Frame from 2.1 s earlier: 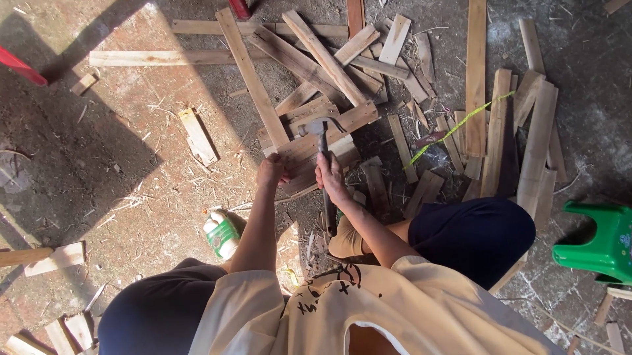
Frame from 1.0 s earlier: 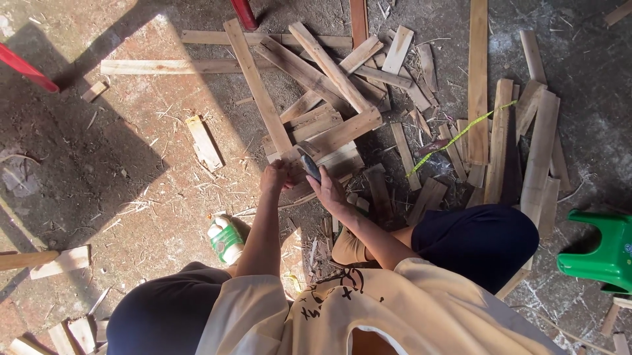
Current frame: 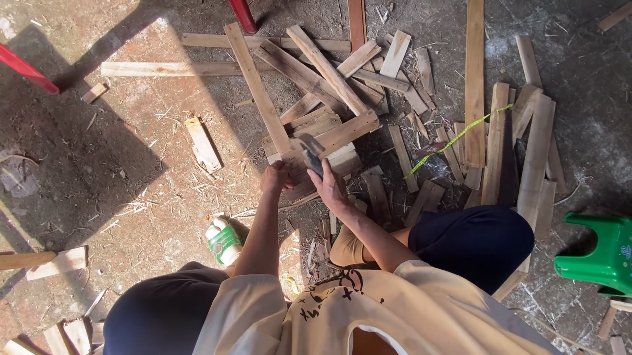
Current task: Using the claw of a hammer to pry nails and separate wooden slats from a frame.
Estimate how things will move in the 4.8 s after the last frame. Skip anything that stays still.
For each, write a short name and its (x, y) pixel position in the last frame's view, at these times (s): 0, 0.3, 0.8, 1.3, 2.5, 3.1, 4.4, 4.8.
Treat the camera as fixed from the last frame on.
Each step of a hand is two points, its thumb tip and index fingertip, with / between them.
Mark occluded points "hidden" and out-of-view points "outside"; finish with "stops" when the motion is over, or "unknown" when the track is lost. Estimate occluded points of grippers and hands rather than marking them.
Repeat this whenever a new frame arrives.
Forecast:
right hand: (307, 170)/(319, 162) (311, 169)/(320, 165) (315, 172)/(323, 169) (311, 177)/(320, 171) (310, 180)/(322, 172) (312, 185)/(323, 178) (315, 172)/(326, 163) (311, 177)/(322, 171)

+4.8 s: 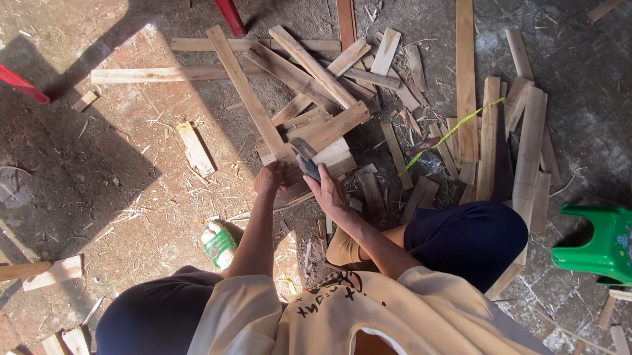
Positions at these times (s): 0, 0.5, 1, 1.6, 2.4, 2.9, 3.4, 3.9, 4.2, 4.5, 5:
claw hammer: (309, 168) (311, 165) (311, 164) (317, 161) (308, 174) (325, 155) (319, 158) (315, 165) (315, 167) (317, 169) (318, 176)
left hand: (286, 166)/(283, 163) (285, 164)/(284, 165) (283, 163)/(283, 165) (284, 166)/(284, 168) (283, 165)/(284, 168) (272, 155)/(272, 161) (275, 158)/(278, 158) (278, 158)/(281, 159) (271, 130)/(256, 132) (261, 118)/(251, 124) (268, 122)/(264, 118)
right hand: (304, 177)/(314, 171) (304, 175)/(315, 169) (307, 174)/(317, 171) (308, 166)/(317, 156) (305, 185)/(316, 181) (321, 160)/(326, 166) (317, 165)/(322, 173) (310, 172)/(319, 175) (310, 176)/(320, 174) (313, 179)/(322, 178) (314, 186)/(324, 183)

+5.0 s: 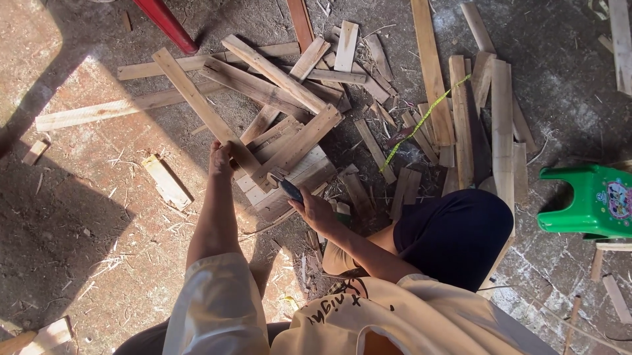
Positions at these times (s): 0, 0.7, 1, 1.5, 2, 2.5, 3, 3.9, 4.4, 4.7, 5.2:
claw hammer: (292, 191) (297, 199) (292, 202) (308, 201) (312, 197) (303, 186) (303, 186) (293, 205) (297, 196) (297, 188) (292, 196)
right hand: (290, 202)/(299, 197) (292, 205)/(302, 199) (291, 212)/(300, 207) (294, 211)/(306, 194) (296, 204)/(304, 186) (293, 201)/(302, 182) (296, 201)/(305, 181) (293, 212)/(303, 205) (296, 200)/(304, 182) (298, 196)/(307, 178) (295, 202)/(305, 184)

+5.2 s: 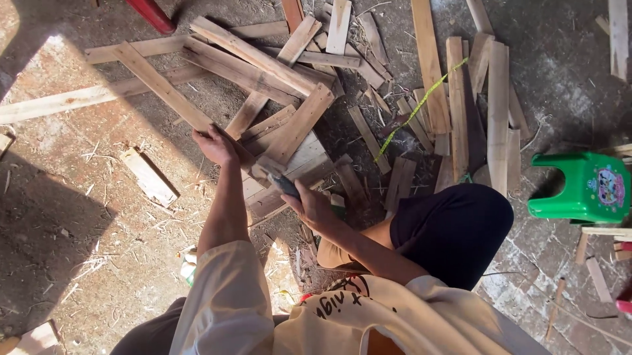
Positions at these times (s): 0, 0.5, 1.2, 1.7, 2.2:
claw hammer: (284, 184) (285, 184) (309, 158) (309, 167) (301, 165)
right hand: (288, 191)/(297, 172) (284, 198)/(295, 187) (299, 174)/(308, 158) (306, 178)/(304, 183) (292, 182)/(298, 178)

